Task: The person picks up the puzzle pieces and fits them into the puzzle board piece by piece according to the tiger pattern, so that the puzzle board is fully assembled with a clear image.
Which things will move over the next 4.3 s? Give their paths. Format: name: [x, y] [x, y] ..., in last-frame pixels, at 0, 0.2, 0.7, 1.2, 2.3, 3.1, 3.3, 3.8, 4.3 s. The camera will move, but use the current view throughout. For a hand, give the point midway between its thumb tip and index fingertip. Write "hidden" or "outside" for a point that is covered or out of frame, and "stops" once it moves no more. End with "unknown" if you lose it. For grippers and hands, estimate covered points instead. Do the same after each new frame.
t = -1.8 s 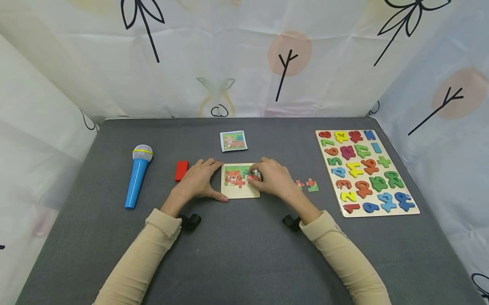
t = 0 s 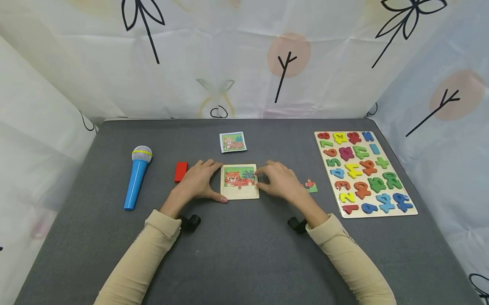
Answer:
green and orange jigsaw corner piece: [284, 189] [284, 189] [284, 189] [285, 191] [265, 187] [230, 190] stops
right hand: [254, 182] [262, 182] [275, 188] [277, 193] [259, 191] [225, 194] [223, 193] [226, 192] [227, 192]

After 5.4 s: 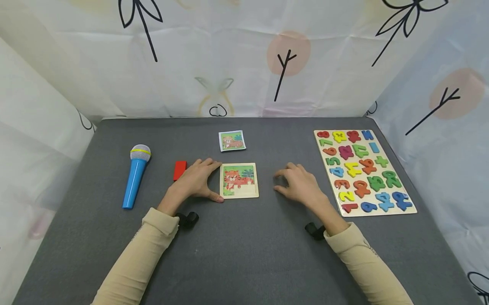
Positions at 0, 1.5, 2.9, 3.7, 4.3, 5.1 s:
orange and green jigsaw edge piece: hidden [295, 186] [251, 184] [238, 188] stops
right hand: [274, 184] [289, 188] [245, 185] [234, 192] [233, 191] [239, 189]

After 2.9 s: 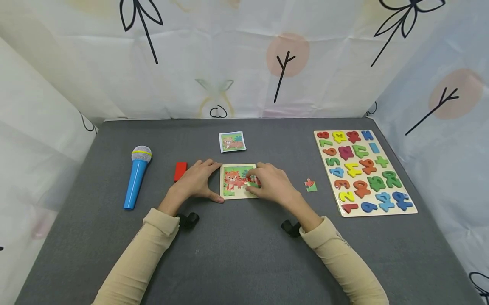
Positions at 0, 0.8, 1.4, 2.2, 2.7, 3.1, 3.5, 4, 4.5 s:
orange and green jigsaw edge piece: [251, 185] [239, 189] stops
red and green jigsaw corner piece: [311, 186] [311, 186] [311, 186] [311, 186] [311, 186] [311, 186] [311, 185] [311, 185] [298, 182]
right hand: [245, 185] [235, 192] [233, 192] [239, 190] [269, 184] [295, 184] [304, 187] [304, 189] [291, 186]

